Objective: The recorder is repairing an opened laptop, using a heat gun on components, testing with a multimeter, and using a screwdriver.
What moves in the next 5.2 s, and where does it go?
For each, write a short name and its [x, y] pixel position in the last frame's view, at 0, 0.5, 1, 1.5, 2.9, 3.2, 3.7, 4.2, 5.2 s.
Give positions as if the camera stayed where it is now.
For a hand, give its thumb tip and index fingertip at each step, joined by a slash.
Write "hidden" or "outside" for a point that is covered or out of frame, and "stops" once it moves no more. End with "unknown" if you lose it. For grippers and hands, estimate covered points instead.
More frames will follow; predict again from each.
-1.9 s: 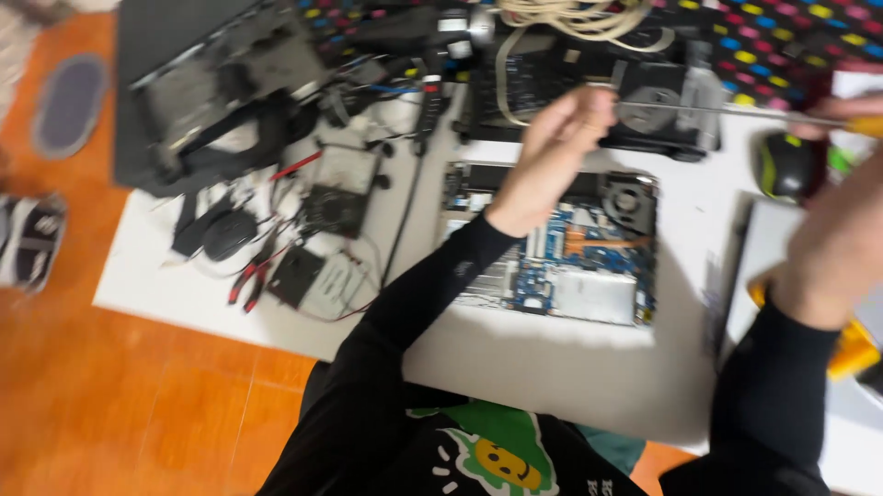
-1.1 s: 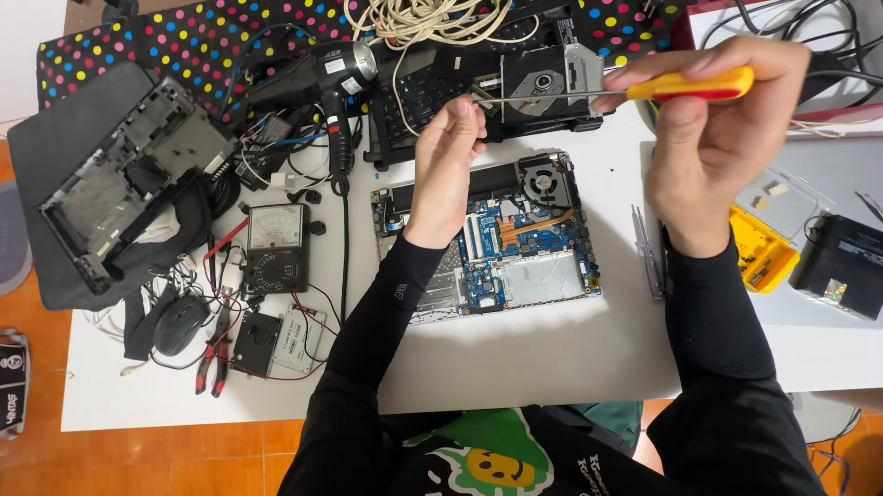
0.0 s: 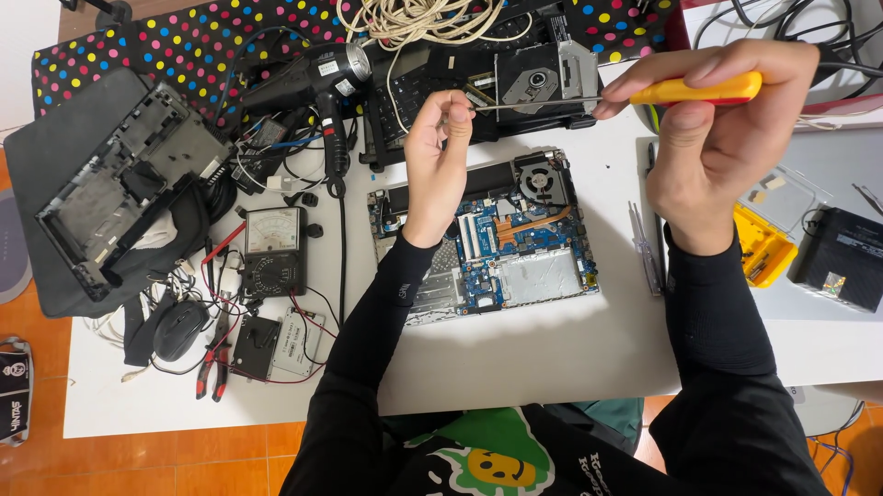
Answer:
yellow and red screwdriver: [639, 96] [638, 96] [576, 100] [563, 118] [524, 126] [525, 127] [524, 133] [534, 132] [533, 137]
left hand: [466, 107]/[474, 109] [474, 111]/[481, 114] [499, 137]/[500, 137] [515, 184]/[507, 180] [511, 203]/[499, 199] [507, 210]/[501, 201] [506, 219]/[502, 193] [502, 215]/[495, 196] [499, 214]/[501, 185]
right hand: [684, 114]/[710, 88] [664, 103]/[730, 52] [648, 102]/[662, 91] [586, 107]/[604, 101] [522, 142]/[524, 116] [523, 141]/[525, 118] [518, 149]/[522, 123] [533, 143]/[524, 119] [532, 151]/[517, 123]

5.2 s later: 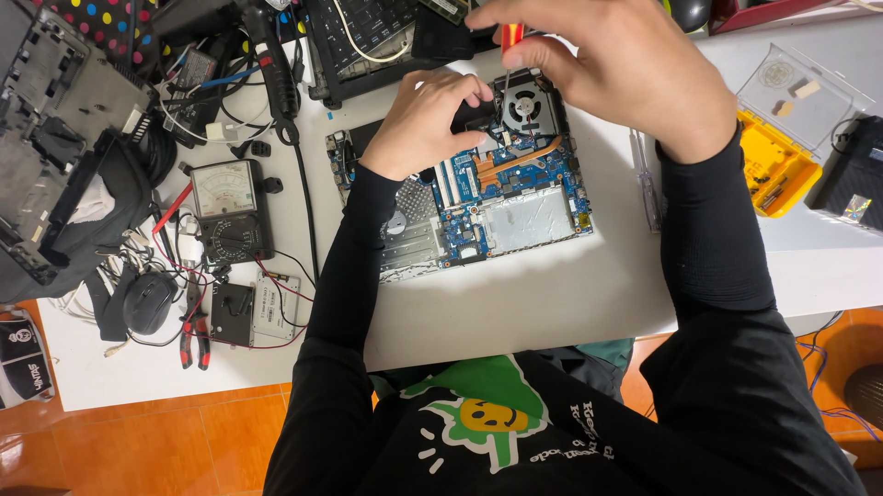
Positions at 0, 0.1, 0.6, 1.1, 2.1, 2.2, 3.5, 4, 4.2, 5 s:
yellow and red screwdriver: [512, 40] [515, 48] [508, 49] [502, 60] [499, 70] [500, 62] hidden hidden hidden outside
left hand: [483, 141]/[483, 104] [484, 142]/[484, 101] [486, 141]/[477, 87] [481, 139]/[471, 82] [480, 142]/[472, 86] [480, 143]/[472, 87] [483, 120]/[488, 96] [597, 65]/[597, 64] [588, 61]/[591, 58] [424, 15]/[447, 27]
right hand: [512, 60]/[489, 21] [497, 67]/[484, 27] [500, 76]/[483, 41] [495, 78]/[481, 45] [496, 82]/[481, 65] [494, 82]/[487, 61] unknown

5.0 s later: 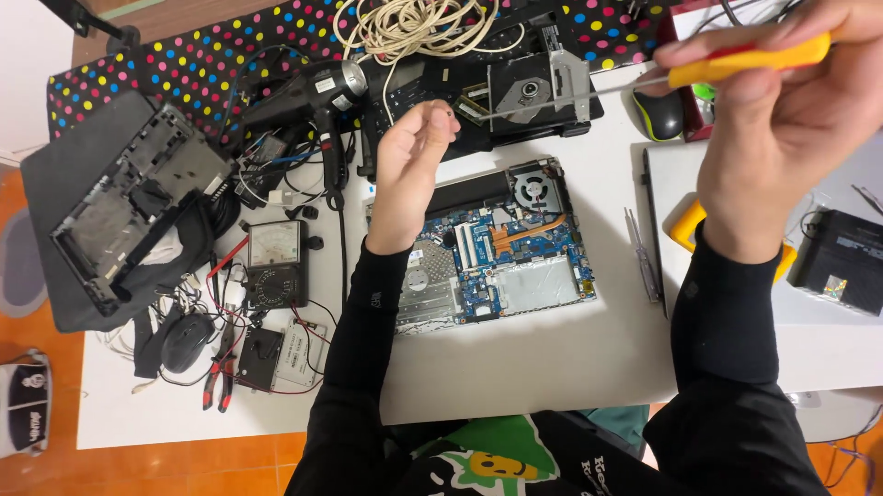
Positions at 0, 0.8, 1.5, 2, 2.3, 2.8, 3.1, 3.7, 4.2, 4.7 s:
yellow and red screwdriver: [679, 76] [655, 92] [641, 101] [626, 115] [624, 100] [655, 85] [652, 88] [551, 111] [515, 119] [515, 120]
left hand: [445, 114]/[460, 124] [452, 117]/[470, 124] [456, 118]/[473, 119] [461, 119]/[478, 119] [470, 121]/[485, 127] [483, 135]/[493, 132] [502, 157]/[494, 150] [515, 177]/[507, 169] [512, 185]/[505, 180] [516, 186]/[504, 181]
right hand: [782, 59]/[762, 44] [713, 103]/[737, 76] [686, 123]/[716, 94] [663, 133]/[711, 104] [664, 123]/[716, 69] [685, 91]/[749, 34] [685, 90]/[741, 30] [542, 123]/[557, 88] [505, 130]/[509, 103] [505, 132]/[508, 105]

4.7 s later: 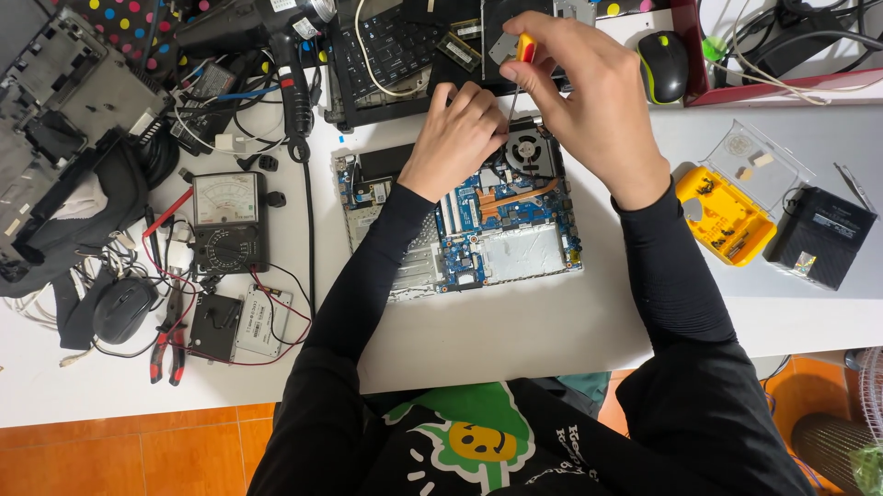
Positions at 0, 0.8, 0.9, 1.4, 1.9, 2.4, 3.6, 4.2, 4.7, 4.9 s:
yellow and red screwdriver: [524, 55] [540, 46] [546, 41] [548, 38] [547, 39] [545, 43] [540, 68] [533, 63] [544, 70] [544, 66]
left hand: [504, 138]/[491, 131] [508, 142]/[490, 136] [507, 142]/[491, 136] [500, 145]/[494, 138] [500, 145]/[493, 139] [500, 145]/[494, 139] [517, 173]/[505, 130] stops
right hand: [510, 70]/[518, 35] [527, 60]/[540, 23] [534, 55]/[547, 23] [539, 48]/[556, 29] [539, 49]/[557, 34] [536, 53]/[554, 38] [555, 63]/[534, 37] [538, 63]/[549, 48] [551, 60]/[561, 41] [554, 62]/[554, 48]

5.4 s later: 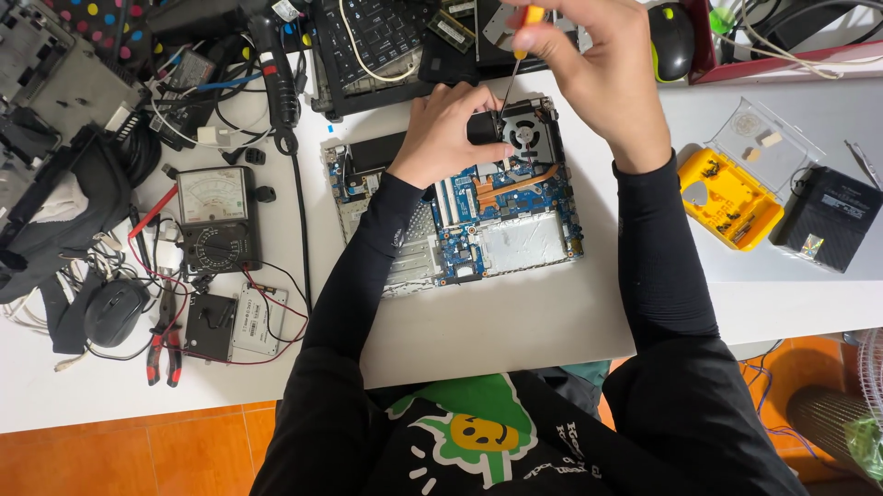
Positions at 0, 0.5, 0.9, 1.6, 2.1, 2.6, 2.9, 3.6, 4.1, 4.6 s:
yellow and red screwdriver: [526, 36] [527, 28] [517, 28] [505, 34] [515, 32] stops
left hand: [511, 155]/[492, 116] [508, 152]/[491, 113] [506, 151]/[489, 109] [502, 151]/[488, 106] [501, 150]/[486, 109] [503, 150]/[488, 108] [503, 149]/[488, 106] [480, 134]/[482, 99] [478, 128]/[479, 104] [476, 126]/[477, 102]
right hand: [516, 34]/[515, 9] [497, 45]/[505, 13] [489, 51]/[492, 13] [477, 56]/[492, 32] [504, 56]/[502, 27] [503, 46]/[504, 3] [506, 45]/[508, 26] [502, 44]/[517, 26] [506, 42]/[508, 3] [499, 42]/[506, 7]

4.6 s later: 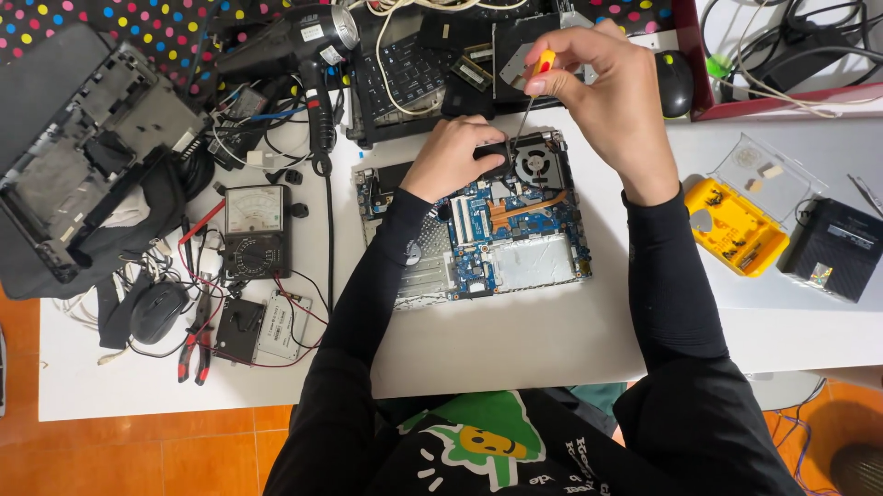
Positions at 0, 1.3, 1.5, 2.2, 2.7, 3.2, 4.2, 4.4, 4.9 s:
yellow and red screwdriver: [541, 72] [643, 227] [644, 230] hidden hidden hidden hidden hidden hidden
left hand: [501, 159]/[502, 139] [328, 190]/[347, 156] [320, 196]/[340, 157] [343, 191]/[354, 157] [339, 188]/[355, 154] [361, 187]/[368, 156] [428, 205]/[416, 162] [432, 215]/[418, 167] [435, 223]/[411, 166]
right hand: [525, 84]/[532, 56] [647, 239]/[656, 245] [647, 249]/[650, 234] [555, 193]/[567, 158] [551, 195]/[560, 156] [560, 195]/[562, 162] [528, 192]/[537, 148] [520, 201]/[522, 156] [518, 204]/[518, 160]

